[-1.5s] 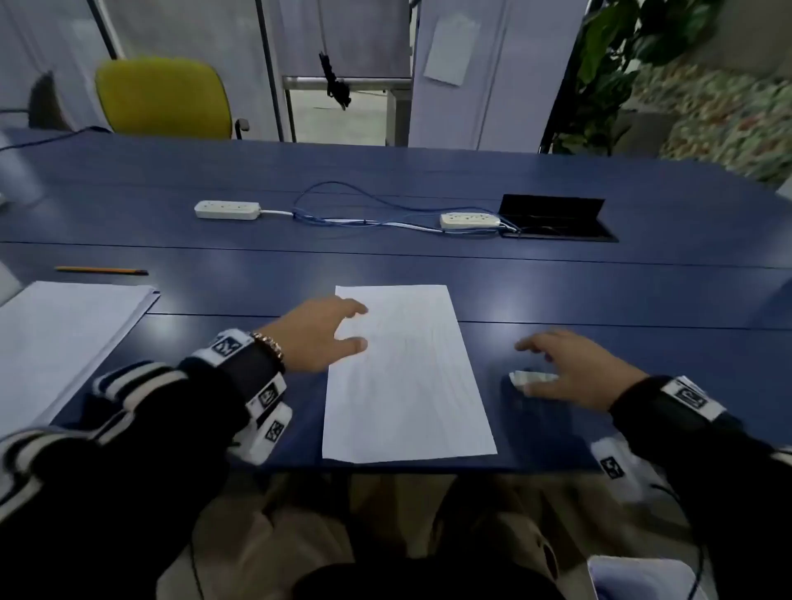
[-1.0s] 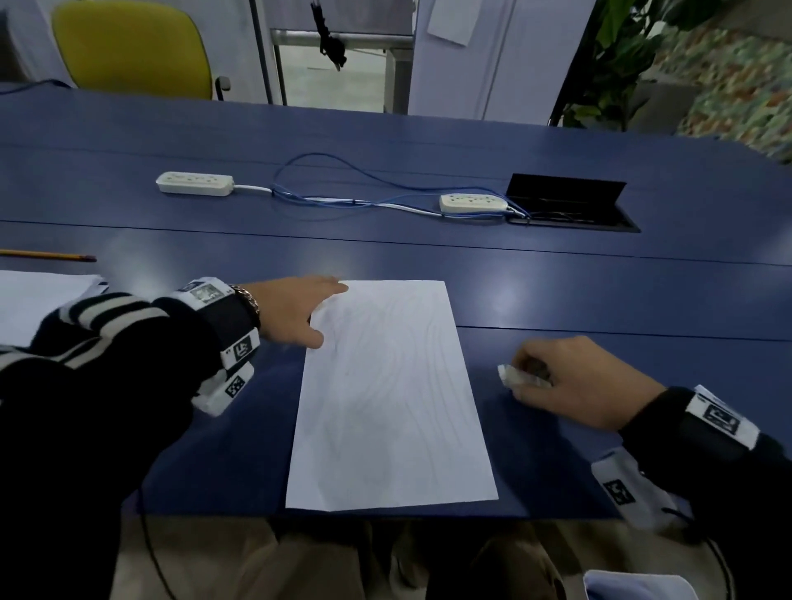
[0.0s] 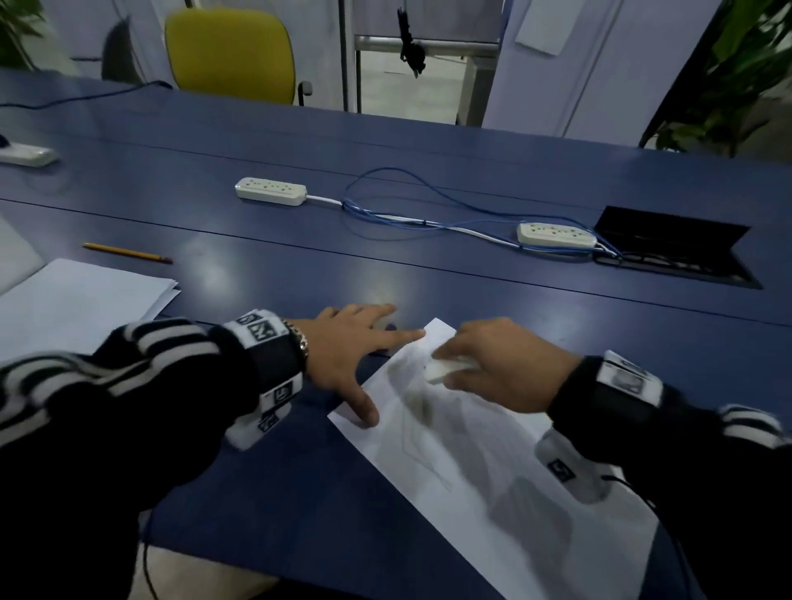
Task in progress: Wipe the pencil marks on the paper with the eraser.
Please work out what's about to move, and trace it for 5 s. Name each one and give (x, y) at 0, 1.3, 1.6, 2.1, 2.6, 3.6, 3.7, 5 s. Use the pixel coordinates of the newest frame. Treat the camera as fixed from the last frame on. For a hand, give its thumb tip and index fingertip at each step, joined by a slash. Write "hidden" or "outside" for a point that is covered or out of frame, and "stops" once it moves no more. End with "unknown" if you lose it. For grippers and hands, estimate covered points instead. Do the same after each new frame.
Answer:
white sheet of paper with pencil marks: (485, 464) (483, 465) (483, 472) (482, 486) (484, 474) (481, 467) (480, 454) (450, 473)
white eraser: (447, 367) (420, 402) (420, 389) (416, 451) (417, 415) (469, 395) (480, 396) (454, 353)
left hand: (377, 423)/(423, 330) (366, 436)/(420, 336) (367, 438)/(419, 336) (366, 438)/(419, 337) (367, 438)/(420, 336) (366, 436)/(420, 334) (366, 425)/(422, 321) (426, 449)/(420, 342)
right hand: (444, 383)/(434, 361) (417, 416)/(412, 403) (411, 402)/(410, 391) (413, 468)/(404, 452) (412, 431)/(406, 418) (462, 410)/(455, 386) (472, 412)/(471, 395) (454, 363)/(447, 349)

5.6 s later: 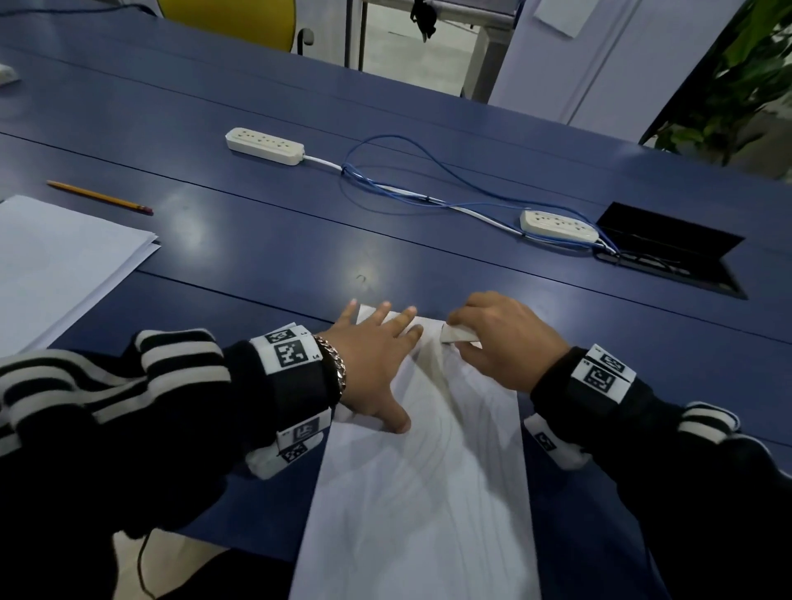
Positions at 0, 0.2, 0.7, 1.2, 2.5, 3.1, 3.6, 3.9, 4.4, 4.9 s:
white sheet of paper with pencil marks: (423, 455) (419, 457) (421, 467) (420, 464) (472, 451) (473, 451) stops
white eraser: (459, 334) (454, 343) (435, 384) (444, 375) (419, 385) (423, 398) (422, 389) (432, 418) (427, 393) (410, 354)
left hand: (411, 428)/(416, 323) (412, 443)/(415, 324) (414, 446)/(415, 323) (415, 445)/(415, 323) (392, 450)/(383, 325) stops
right hand: (461, 346)/(453, 334) (455, 357)/(448, 339) (437, 393)/(433, 391) (442, 379)/(440, 375) (413, 405)/(402, 383) (420, 414)/(405, 399) (411, 410)/(402, 388) (427, 437)/(415, 418) (418, 415)/(410, 393) (407, 371)/(399, 350)

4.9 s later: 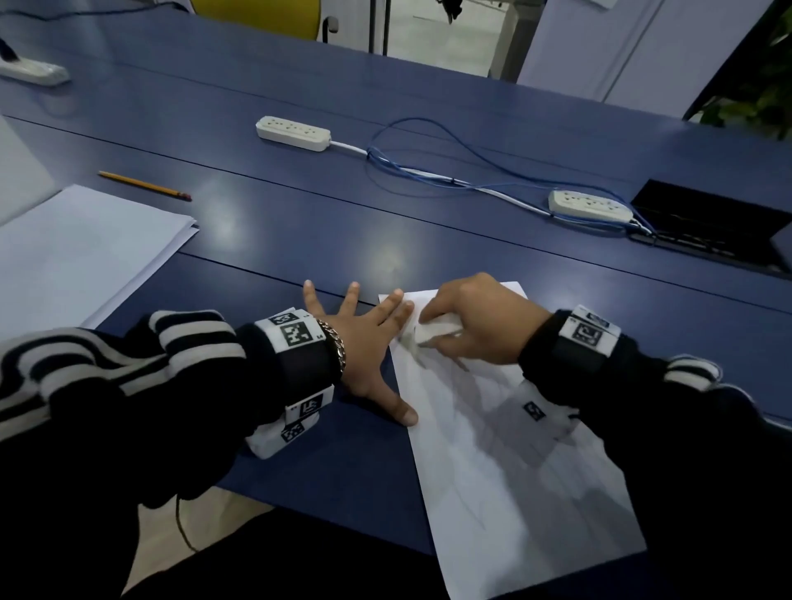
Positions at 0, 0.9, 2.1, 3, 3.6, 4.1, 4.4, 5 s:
white sheet of paper with pencil marks: (497, 430) (506, 418) (491, 440) (492, 431) (470, 437) stops
white eraser: (434, 330) (533, 435) (438, 406) (488, 398) (528, 429) (483, 325) (468, 366) (478, 328)
left hand: (420, 423)/(408, 299) (425, 429)/(412, 342) (388, 435)/(416, 307) (382, 428)/(420, 306) (432, 386)/(448, 307) (407, 435)/(443, 310) stops
right hand: (431, 346)/(424, 327) (526, 447)/(510, 428) (436, 424)/(419, 412) (483, 419)/(468, 396) (509, 442)/(510, 417) (478, 340)/(475, 318) (463, 382)/(457, 359) (476, 343)/(468, 325)

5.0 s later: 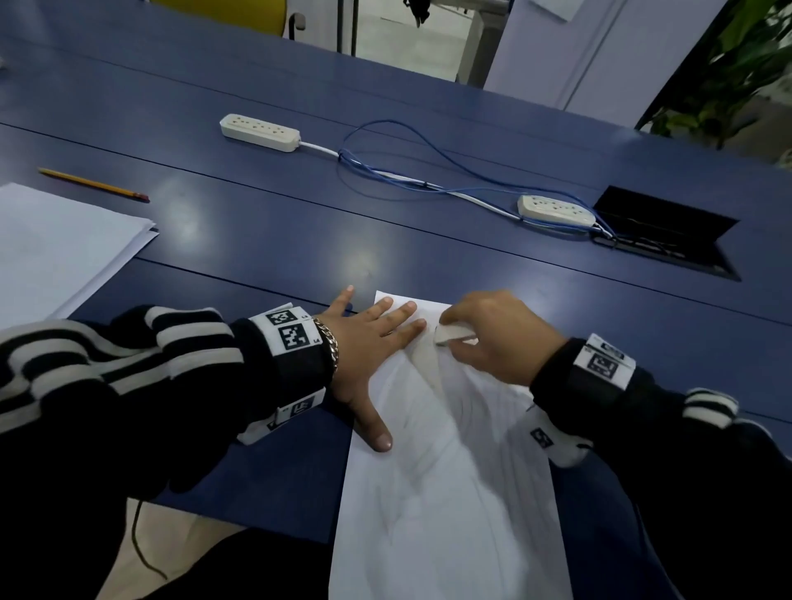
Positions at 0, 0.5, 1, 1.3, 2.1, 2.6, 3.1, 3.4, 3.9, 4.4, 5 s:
white sheet of paper with pencil marks: (448, 445) (449, 448) (449, 448) (450, 448) (450, 444) (465, 436) (452, 428) (452, 431) (456, 430) (457, 428) (496, 425)
white eraser: (454, 332) (434, 382) (430, 407) (451, 364) (484, 390) (512, 419) (452, 293) (452, 296) (439, 312) (470, 276) (458, 333)
left hand: (387, 445)/(419, 313) (387, 446)/(417, 315) (389, 447)/(417, 314) (389, 449)/(417, 315) (389, 444)/(419, 313) (420, 407)/(405, 314) (415, 375)/(428, 286) (415, 375)/(423, 304) (416, 375)/(423, 300) (417, 376)/(422, 300) (386, 384)/(420, 296)
right hand: (452, 347)/(444, 329) (428, 392)/(425, 383) (428, 421)/(426, 415) (449, 377)/(446, 367) (474, 405)/(469, 387) (505, 442)/(496, 415) (444, 302)/(451, 292) (446, 303)/(450, 288) (444, 321)/(443, 313) (470, 289)/(469, 277) (448, 349)/(441, 331)

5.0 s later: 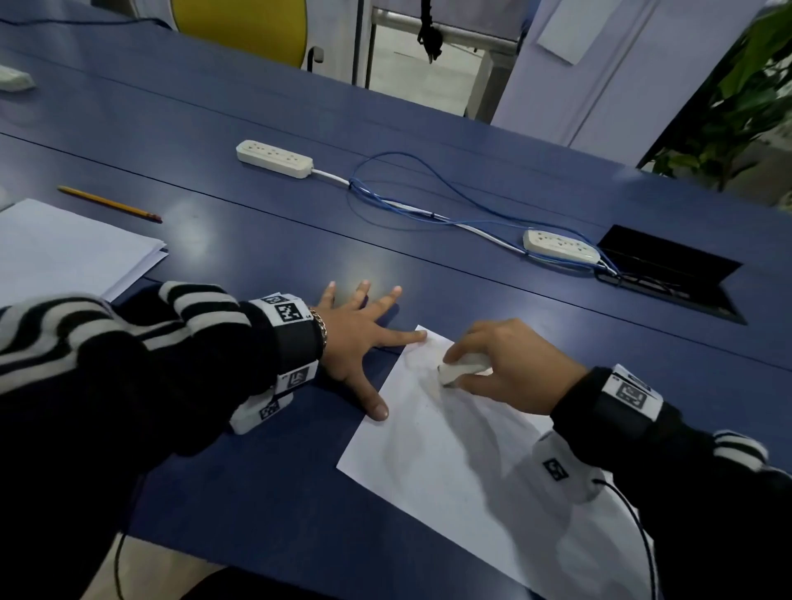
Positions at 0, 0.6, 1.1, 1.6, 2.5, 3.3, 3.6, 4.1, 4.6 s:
white sheet of paper with pencil marks: (497, 468) (494, 450) (497, 470) (492, 471) (486, 460) (458, 467) stops
white eraser: (462, 369) (424, 361) (455, 383) (428, 356) (528, 402) (476, 376) (475, 380) (486, 348) (520, 412)
left hand: (387, 419)/(424, 328) (386, 425)/(424, 325) (402, 436)/(430, 329) (407, 436)/(431, 324) (424, 365)/(454, 291) (441, 463)/(448, 336) (442, 463)/(447, 336) (442, 464)/(448, 336) (445, 458)/(453, 336)
right hand: (451, 385)/(444, 366) (423, 376)/(414, 357) (451, 397)/(437, 376) (429, 372)/(411, 353) (516, 411)/(516, 392) (468, 392)/(461, 373) (468, 397)/(460, 380) (479, 359)/(474, 341) (505, 422)/(502, 397)

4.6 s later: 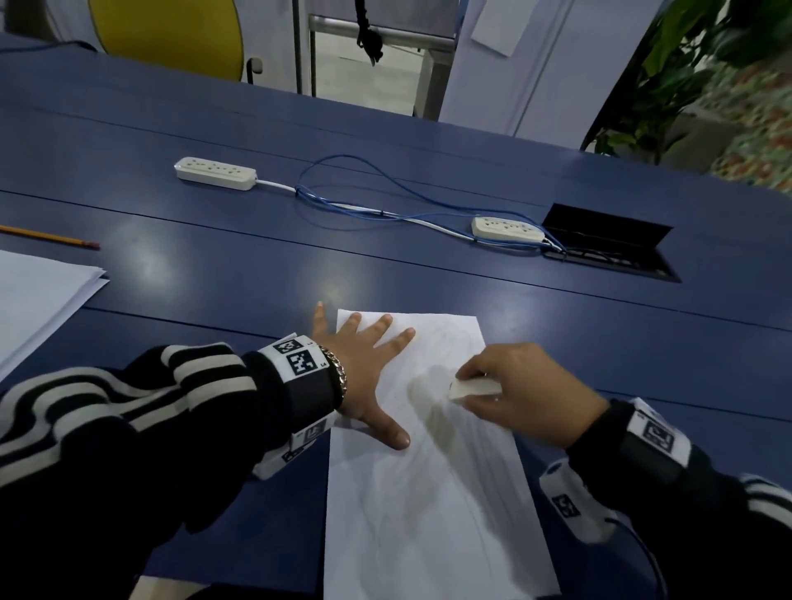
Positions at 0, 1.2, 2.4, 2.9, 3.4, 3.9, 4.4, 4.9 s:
white sheet of paper with pencil marks: (426, 448) (432, 444) (419, 474) (419, 472) (410, 473) (409, 464) stops
white eraser: (474, 388) (440, 349) (419, 353) (418, 383) (469, 352) (432, 368) (442, 345) (436, 375)
left hand: (409, 444)/(408, 327) (412, 439)/(409, 321) (401, 436)/(408, 325) (400, 440)/(406, 329) (404, 436)/(421, 330) (410, 427)/(434, 326) stops
right hand: (460, 400)/(457, 377) (431, 361)/(436, 348) (409, 365)/(402, 346) (411, 394)/(401, 380) (455, 364)/(455, 347) (425, 379)/(425, 369) (433, 353)/(432, 347) (433, 387)/(436, 387)

